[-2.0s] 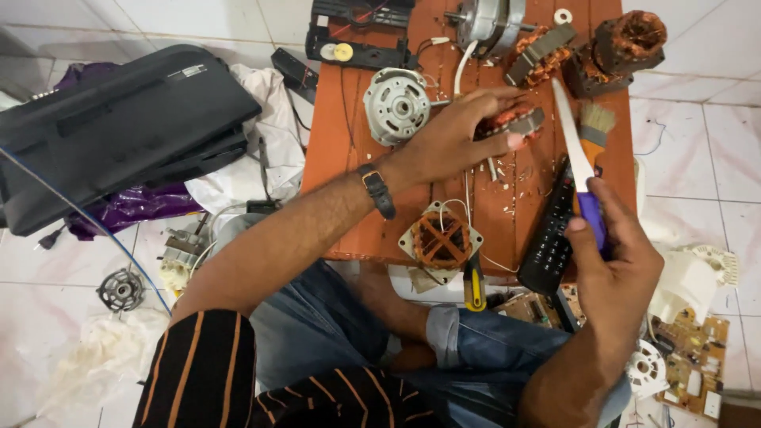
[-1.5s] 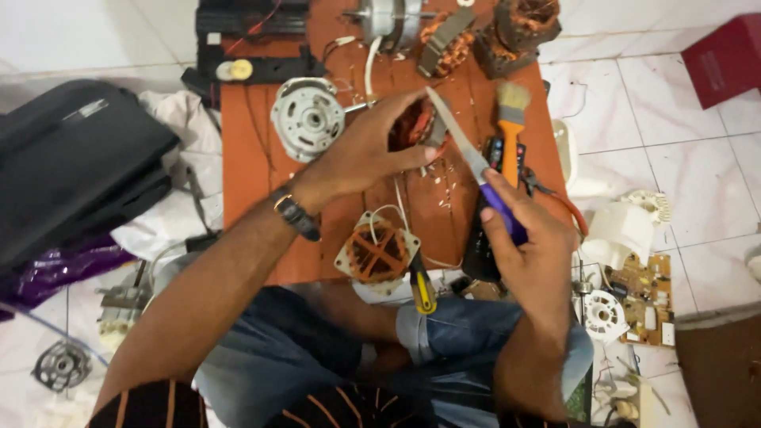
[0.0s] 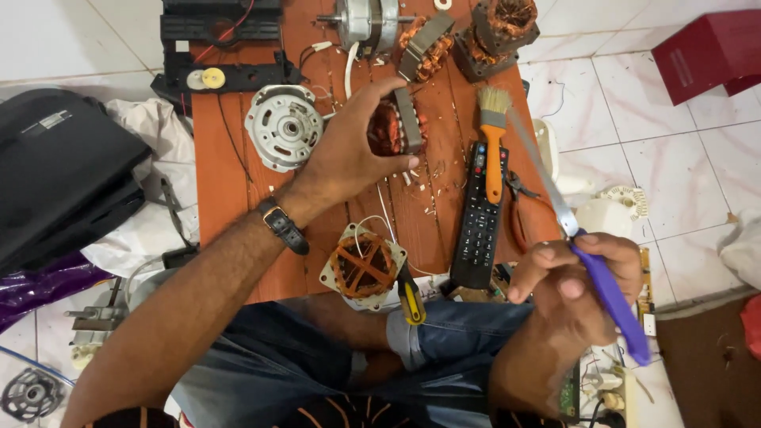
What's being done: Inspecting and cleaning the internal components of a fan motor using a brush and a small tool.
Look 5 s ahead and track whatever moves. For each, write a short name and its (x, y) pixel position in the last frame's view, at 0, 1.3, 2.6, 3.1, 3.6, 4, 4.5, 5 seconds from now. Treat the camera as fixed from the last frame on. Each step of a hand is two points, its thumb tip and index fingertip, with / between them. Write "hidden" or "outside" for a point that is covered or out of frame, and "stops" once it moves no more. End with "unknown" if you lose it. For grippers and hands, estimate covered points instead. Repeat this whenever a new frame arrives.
purple-handled knife: (577, 238) (495, 216) (483, 211) (481, 211) (480, 209) (479, 208) (480, 209) (485, 211)
small stator with red-copper windings: (398, 122) (400, 121) (408, 132) stops
left hand: (414, 166)/(401, 82) (415, 162)/(399, 84) (422, 162)/(411, 118) (423, 154)/(410, 119) (419, 154)/(409, 121) (419, 158)/(408, 123) (420, 159)/(409, 123) (419, 164)/(411, 117)
right hand: (569, 287)/(586, 247) (488, 242)/(486, 216) (475, 229)/(468, 211) (471, 228)/(467, 210) (466, 230)/(461, 205) (468, 230)/(461, 211) (475, 232)/(463, 210) (481, 235)/(468, 211)

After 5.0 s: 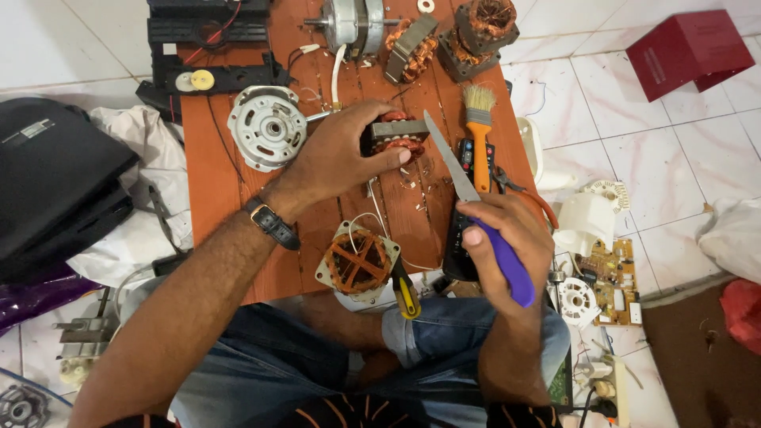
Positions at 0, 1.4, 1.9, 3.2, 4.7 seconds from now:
purple-handled knife: (473, 204) (450, 214) (452, 218) (450, 202) (547, 239)
small stator with red-copper windings: (396, 133) (392, 131) (396, 132) (397, 130) (415, 137)
left hand: (407, 162)/(398, 117) (405, 165)/(387, 64) (403, 166)/(396, 69) (401, 166)/(392, 82) (413, 168)/(409, 84)
right hand: (470, 228)/(457, 206) (443, 238)/(438, 220) (447, 240)/(439, 222) (443, 223)/(439, 211) (489, 208)/(489, 192)

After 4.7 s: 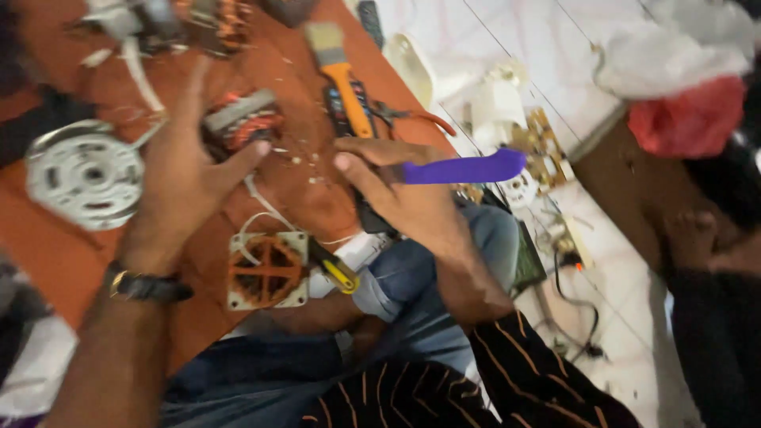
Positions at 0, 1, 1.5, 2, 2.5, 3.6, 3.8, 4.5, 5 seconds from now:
purple-handled knife: (416, 172) (535, 220) (506, 214) (543, 244) (393, 91) (326, 51) (332, 45) (348, 74) (338, 63)
small stator with red-copper windings: (243, 121) hidden hidden (222, 105) (191, 122) (215, 129) (217, 129) (221, 135) (213, 130)
right hand: (344, 167)/(341, 149) (488, 189)/(479, 163) (467, 193)/(457, 169) (518, 209)/(479, 221) (273, 93)/(276, 112) (234, 49)/(234, 67) (245, 50)/(240, 68) (254, 54)/(244, 76) (250, 59)/(248, 81)

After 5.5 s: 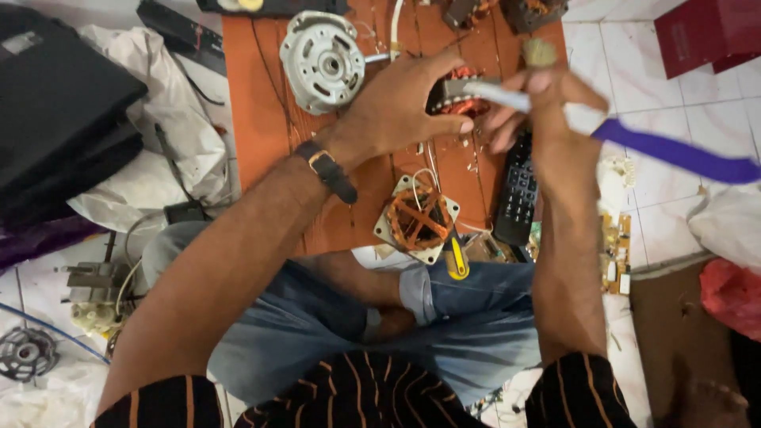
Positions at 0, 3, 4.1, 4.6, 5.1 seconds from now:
purple-handled knife: (604, 126) (596, 220) (595, 176) (566, 177) (609, 194)
small stator with red-copper windings: (458, 95) (450, 82) (453, 87) (460, 89) (462, 92)
orange-handled paintbrush: (539, 71) (539, 71) (539, 71) (519, 99) (500, 107)
black remote control: (520, 181) (520, 181) (520, 181) (510, 180) (500, 183)
left hand: (465, 131)/(465, 80) (448, 117)/(446, 58) (452, 122)/(452, 73) (460, 125)/(455, 79) (457, 126)/(455, 66)
right hand: (544, 70)/(518, 82) (604, 179)/(575, 117) (562, 124)/(585, 92) (524, 137)/(542, 95) (578, 154)/(593, 125)

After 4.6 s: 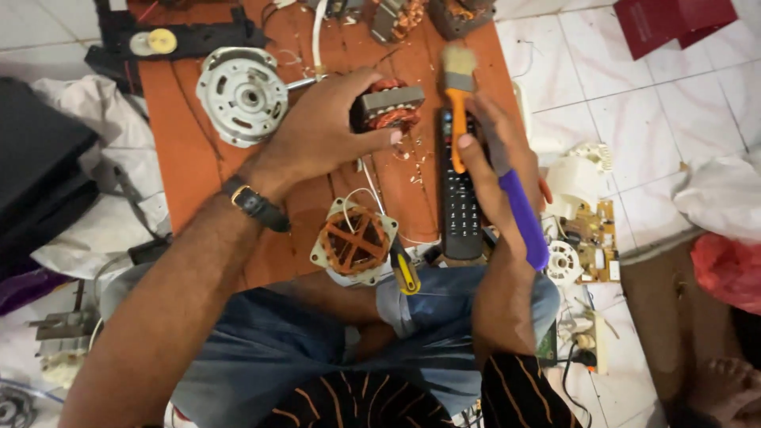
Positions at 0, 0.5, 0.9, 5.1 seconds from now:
purple-handled knife: (508, 178) (556, 190) (537, 191) (482, 170)
left hand: (394, 140)/(385, 95) (396, 139)/(387, 81) (402, 147)/(405, 94) unknown
right hand: (462, 144)/(474, 99) (520, 152)/(533, 122) (501, 155)/(512, 123) (488, 133)/(494, 116)

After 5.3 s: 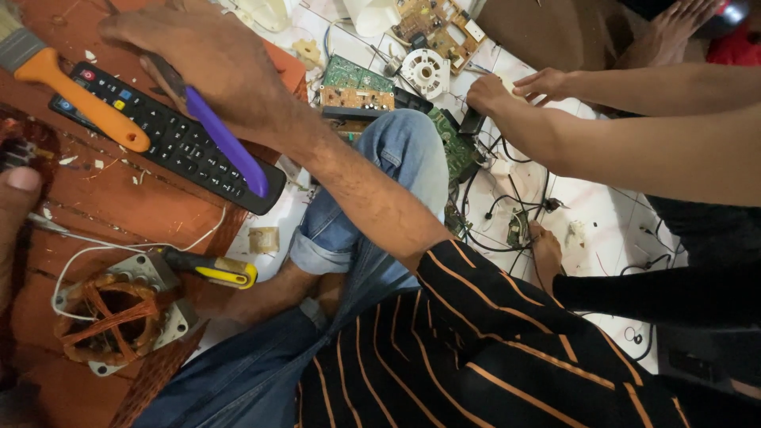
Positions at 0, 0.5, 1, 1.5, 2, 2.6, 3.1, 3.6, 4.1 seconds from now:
purple-handled knife: (193, 102) (199, 102) (208, 108) (209, 98) (206, 98) (207, 92) (202, 86) outside (78, 22)
right hand: (136, 59)/(108, 32) (143, 61)/(117, 34) (144, 72)/(111, 44) (143, 66)/(100, 49) (140, 68)/(97, 47) (144, 63)/(99, 40) (121, 63)/(92, 29) outside outside

